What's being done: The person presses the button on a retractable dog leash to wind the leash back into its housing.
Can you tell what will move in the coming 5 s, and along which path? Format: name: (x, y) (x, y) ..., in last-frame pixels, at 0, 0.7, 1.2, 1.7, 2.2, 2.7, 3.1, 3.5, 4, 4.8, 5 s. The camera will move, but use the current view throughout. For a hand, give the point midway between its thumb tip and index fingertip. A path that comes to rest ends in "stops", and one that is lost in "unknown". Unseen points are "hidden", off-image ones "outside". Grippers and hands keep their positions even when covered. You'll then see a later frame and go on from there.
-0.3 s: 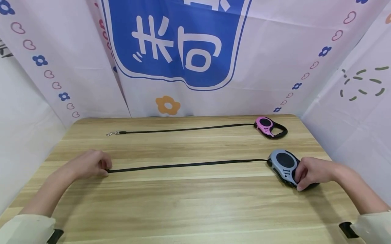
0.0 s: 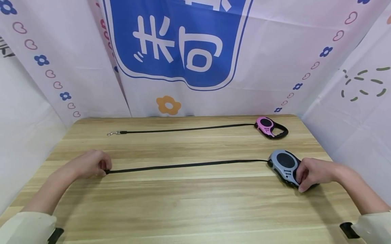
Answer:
gray retractable dog leash: (285, 166) (285, 164) (285, 160) (286, 155) (286, 150) (286, 146) (286, 141) (288, 141) (288, 142) (292, 149) (294, 151)
left hand: (103, 173) (100, 174) (100, 173) (100, 167) (99, 162) (101, 158) (102, 157) stops
right hand: (294, 189) (297, 185) (299, 178) (299, 165) (296, 153) (296, 144) (296, 138) (300, 135) (301, 133) (298, 135) (297, 138)

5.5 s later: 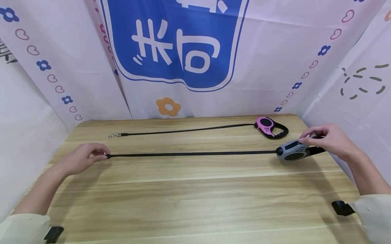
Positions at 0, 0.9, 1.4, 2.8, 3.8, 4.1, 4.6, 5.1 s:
left hand: (105, 156) (102, 154) (96, 152) (95, 151) (96, 151) (98, 150) (97, 150) (101, 151)
right hand: (296, 140) (301, 134) (300, 134) (297, 135) (294, 135) stops

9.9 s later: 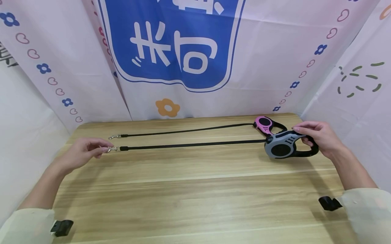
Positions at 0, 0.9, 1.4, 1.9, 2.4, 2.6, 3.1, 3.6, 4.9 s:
gray retractable dog leash: (283, 146) (279, 145) (277, 146) (276, 146) (275, 146) (275, 146) (273, 145) (271, 145) (268, 145)
left hand: (105, 148) (106, 148) (108, 149) (110, 150) (111, 150) stops

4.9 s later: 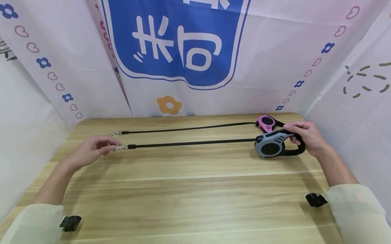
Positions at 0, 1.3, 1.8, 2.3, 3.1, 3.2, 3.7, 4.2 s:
gray retractable dog leash: (272, 145) (267, 145) (267, 145) (266, 145) (264, 145) stops
left hand: (114, 147) (115, 147) (117, 147) (120, 147) (124, 147) (125, 147) (127, 148) (130, 149)
right hand: (279, 128) (271, 129) (272, 129) (271, 128) (268, 128) stops

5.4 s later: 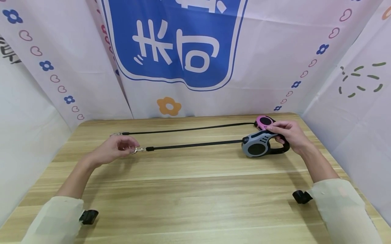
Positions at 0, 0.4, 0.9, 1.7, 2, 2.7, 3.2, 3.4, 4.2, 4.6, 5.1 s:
gray retractable dog leash: (258, 144) (258, 145) (257, 145) (256, 145) (254, 145) (250, 145) (248, 145) (248, 145) (246, 146) stops
left hand: (131, 150) (133, 150) (133, 149) (140, 148) (141, 148) (143, 149) (144, 148) (146, 147) (147, 148) stops
right hand: (263, 128) (262, 128) (262, 128) (260, 128) (257, 129) (253, 128) (252, 129) (251, 129) (250, 130) stops

